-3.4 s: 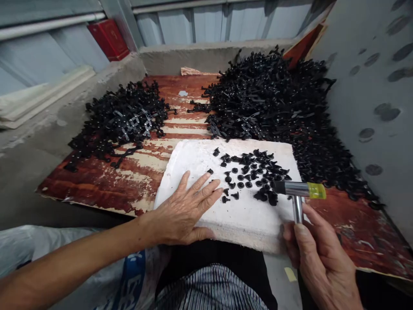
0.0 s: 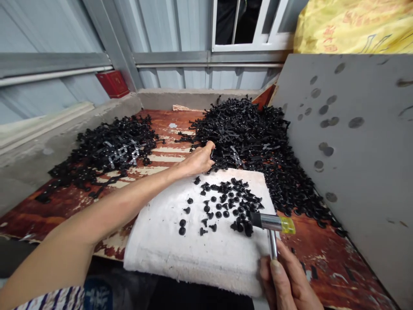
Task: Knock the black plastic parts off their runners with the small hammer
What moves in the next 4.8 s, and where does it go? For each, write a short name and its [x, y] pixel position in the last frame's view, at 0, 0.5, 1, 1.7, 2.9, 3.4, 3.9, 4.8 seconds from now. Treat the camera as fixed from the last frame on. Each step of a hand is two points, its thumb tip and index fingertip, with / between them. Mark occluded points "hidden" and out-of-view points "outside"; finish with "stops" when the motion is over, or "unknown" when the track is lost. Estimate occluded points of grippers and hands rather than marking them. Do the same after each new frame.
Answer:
small hammer with yellow and black tips: [272, 244] [277, 245] [255, 251] [250, 264] [241, 289] [239, 289] [236, 288] [233, 278]
black plastic lattice piece: [212, 155] [218, 172] [217, 256] [195, 269] [162, 254] [161, 253] [161, 252] [159, 249]
left hand: [212, 162]/[216, 152] [212, 171]/[212, 159] [211, 255]/[208, 233] [180, 260]/[176, 238] [172, 235]/[167, 252] [173, 235]/[166, 250] [173, 234]/[167, 249] [171, 233]/[161, 248]
right hand: [274, 263]/[267, 240] [272, 256]/[265, 244] [235, 254]/[241, 252] [224, 270]/[235, 270] [230, 305]/[223, 285] [228, 303]/[223, 285] [225, 303]/[220, 286] [229, 295]/[223, 269]

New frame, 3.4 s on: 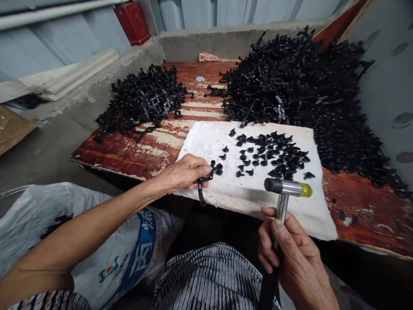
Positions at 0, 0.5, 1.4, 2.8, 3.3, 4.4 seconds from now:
small hammer with yellow and black tips: [281, 210] [278, 210] [273, 205] [236, 174] [239, 173] [271, 172]
black plastic lattice piece: [203, 182] [203, 181] [200, 180] [201, 179] [218, 201] [205, 162]
left hand: [212, 171]/[208, 179] [212, 171]/[209, 179] [210, 170]/[203, 178] [210, 171]/[201, 180] [226, 193]/[215, 202] [209, 159]/[204, 161]
right hand: [272, 216]/[261, 209] [269, 217]/[258, 209] [268, 215]/[259, 201] [254, 199]/[237, 172] [228, 179]/[236, 186] [260, 176]/[259, 192]

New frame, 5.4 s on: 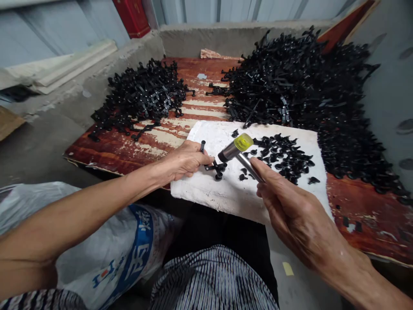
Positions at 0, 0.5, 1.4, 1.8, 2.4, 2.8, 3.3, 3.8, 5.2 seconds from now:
small hammer with yellow and black tips: [251, 169] [271, 159] [249, 170] [247, 161] [276, 177] [275, 178] [274, 177] [268, 166] [255, 156]
black plastic lattice piece: [210, 164] [209, 163] [210, 164] [210, 173] [222, 175] stops
left hand: [213, 160]/[207, 160] [212, 160]/[206, 159] [215, 157]/[208, 160] [213, 162]/[208, 168] [227, 166]/[224, 173] [228, 165]/[224, 172] [227, 165]/[224, 171] [226, 165]/[221, 173] [224, 167]/[219, 173]
right hand: [265, 193]/[251, 162] [281, 190]/[276, 150] [268, 191]/[245, 164] [270, 181]/[248, 159] [287, 195]/[273, 170] [286, 196]/[272, 172] [286, 195]/[272, 172] [284, 186]/[268, 160] [275, 181]/[256, 156]

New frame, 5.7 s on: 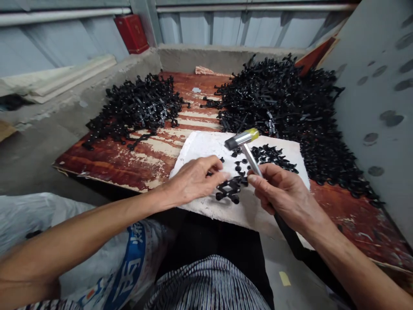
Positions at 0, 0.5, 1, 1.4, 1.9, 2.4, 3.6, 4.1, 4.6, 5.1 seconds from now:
small hammer with yellow and black tips: [254, 165] [260, 169] [270, 179] [270, 179] [271, 179] [260, 167] [252, 157] [298, 172] [301, 173] [308, 177]
black plastic lattice piece: [226, 185] [218, 177] [213, 168] [213, 168] [214, 168] [211, 168] [212, 170] [164, 73] hidden hidden
black plastic lattice piece: hidden hidden hidden hidden hidden hidden hidden hidden [237, 118] [258, 164]
left hand: [225, 175]/[219, 181] [222, 169]/[221, 178] [219, 164]/[212, 170] [220, 165]/[210, 170] [221, 164]/[211, 171] [219, 167]/[207, 170] [217, 168]/[210, 173] [194, 87]/[192, 83] [238, 118]/[236, 120] [247, 162]/[257, 165]
right hand: [246, 175]/[251, 181] [254, 179]/[258, 189] [269, 190]/[274, 204] [268, 189]/[273, 203] [269, 188]/[274, 203] [267, 181]/[257, 167] [259, 175]/[244, 156] [304, 178]/[296, 172] [305, 179]/[293, 175] [304, 179]/[299, 195]

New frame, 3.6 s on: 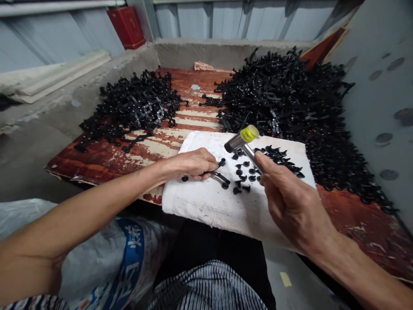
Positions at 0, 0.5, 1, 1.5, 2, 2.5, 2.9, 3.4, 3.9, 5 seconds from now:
small hammer with yellow and black tips: [254, 160] [305, 178] [309, 179] [318, 185] [301, 199] [280, 198] [276, 197] [289, 202] [290, 204] [280, 194]
black plastic lattice piece: [211, 174] [158, 69] hidden hidden hidden hidden hidden hidden hidden hidden
black plastic lattice piece: hidden hidden [238, 116] [261, 170] [271, 209] [240, 194] [227, 196] [216, 197] [231, 191] [221, 183]
left hand: [217, 171]/[209, 177] [191, 84]/[189, 79] [239, 116]/[236, 119] [249, 167]/[260, 171] [255, 211]/[272, 204] [245, 186]/[242, 194] [230, 188]/[225, 197] [218, 188]/[213, 198] [232, 182]/[226, 191] [225, 177]/[221, 185]
right hand: [262, 181]/[245, 159] [313, 186]/[302, 177] [315, 187]/[299, 181] [313, 188]/[306, 203] [279, 207]/[285, 218] [275, 209]/[273, 217] [288, 214]/[275, 196] [301, 220]/[288, 204] [297, 218]/[287, 205] [297, 212]/[283, 196]

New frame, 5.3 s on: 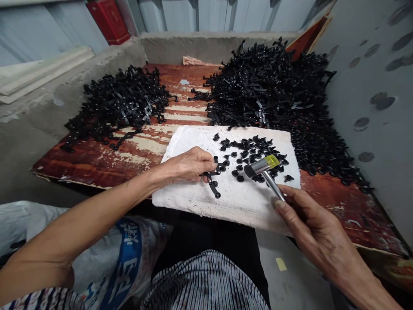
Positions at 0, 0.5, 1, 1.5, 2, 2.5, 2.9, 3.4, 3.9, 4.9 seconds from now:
small hammer with yellow and black tips: [274, 187] [274, 187] [274, 187] [273, 187] [248, 168] [254, 165] [263, 174] [262, 193] [259, 196] [257, 196]
black plastic lattice piece: [212, 174] [212, 175] [212, 173] [211, 175] [210, 175] [211, 175] [207, 176] [201, 199] [203, 199] [204, 195]
left hand: [217, 167]/[211, 175] [217, 168]/[210, 176] [217, 167]/[208, 174] [216, 169]/[206, 175] [215, 169]/[207, 175] [215, 170]/[209, 177] [214, 173]/[206, 179] [212, 196]/[196, 200] stops
right hand: [278, 199]/[271, 190] [278, 201]/[271, 190] [278, 201]/[271, 191] [278, 201]/[270, 185] [270, 191]/[250, 165] [274, 194]/[254, 163] [275, 194]/[259, 168] [271, 213]/[261, 187] [269, 214]/[257, 189] [267, 212]/[256, 188]

